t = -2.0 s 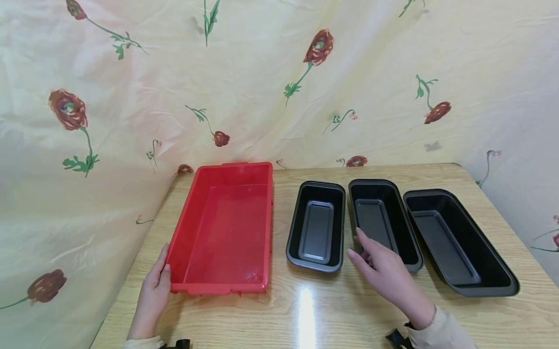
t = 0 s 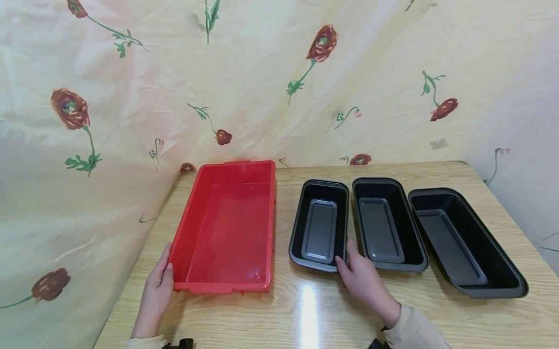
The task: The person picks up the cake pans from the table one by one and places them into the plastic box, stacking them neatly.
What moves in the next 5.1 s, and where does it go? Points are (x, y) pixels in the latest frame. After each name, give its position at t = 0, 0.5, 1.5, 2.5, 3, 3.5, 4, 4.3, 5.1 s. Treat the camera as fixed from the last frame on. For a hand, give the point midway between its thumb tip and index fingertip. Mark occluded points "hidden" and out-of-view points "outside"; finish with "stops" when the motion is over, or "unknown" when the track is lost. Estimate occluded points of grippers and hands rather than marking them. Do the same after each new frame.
small black loaf pan: (320, 226) (320, 226) (322, 226) (331, 218) (330, 215) (321, 212) (312, 210) (303, 209) (282, 207)
right hand: (351, 246) (355, 247) (360, 247) (370, 241) (372, 236) (363, 233) (353, 230) (345, 229) (322, 225)

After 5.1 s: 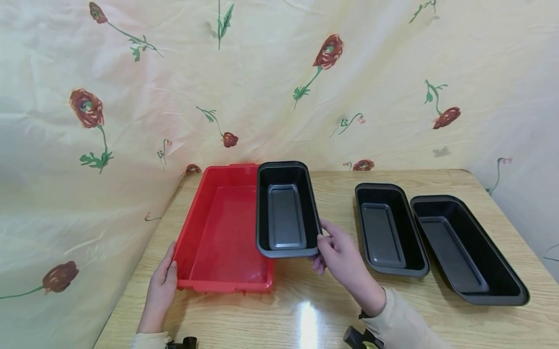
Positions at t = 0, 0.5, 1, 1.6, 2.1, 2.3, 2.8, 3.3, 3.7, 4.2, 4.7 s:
small black loaf pan: (286, 208) (275, 208) (266, 208) (255, 210) (247, 214) (244, 215) (238, 218) (237, 219) (239, 221) stops
right hand: (325, 227) (313, 226) (305, 225) (290, 225) (281, 228) (277, 228) (269, 229) stops

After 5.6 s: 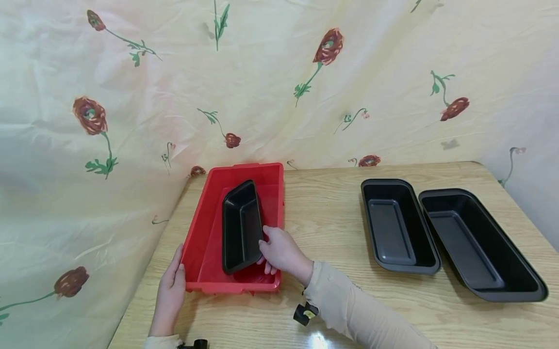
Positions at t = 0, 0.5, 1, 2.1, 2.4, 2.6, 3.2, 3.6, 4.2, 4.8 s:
right hand: (268, 235) (271, 238) (272, 241) (293, 238) (305, 235) (314, 236) (345, 235) (370, 238) (405, 244) (436, 250)

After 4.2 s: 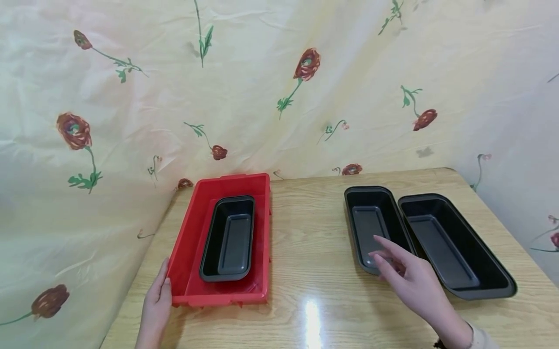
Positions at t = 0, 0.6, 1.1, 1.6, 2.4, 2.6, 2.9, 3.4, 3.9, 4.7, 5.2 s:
right hand: (384, 246) (412, 250) (425, 259) (430, 261) (428, 260) (426, 259) (426, 256) (424, 257) (424, 257) (419, 256) (418, 255)

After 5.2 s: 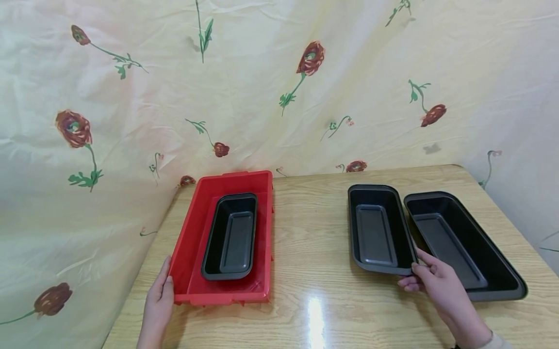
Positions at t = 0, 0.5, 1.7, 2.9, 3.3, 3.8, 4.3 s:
medium black loaf pan: (381, 230) (380, 229) (374, 226) (359, 221) (351, 222) (345, 220) (335, 220)
right hand: (424, 256) (424, 256) (422, 252) (409, 245) (401, 245) (393, 243) (383, 243)

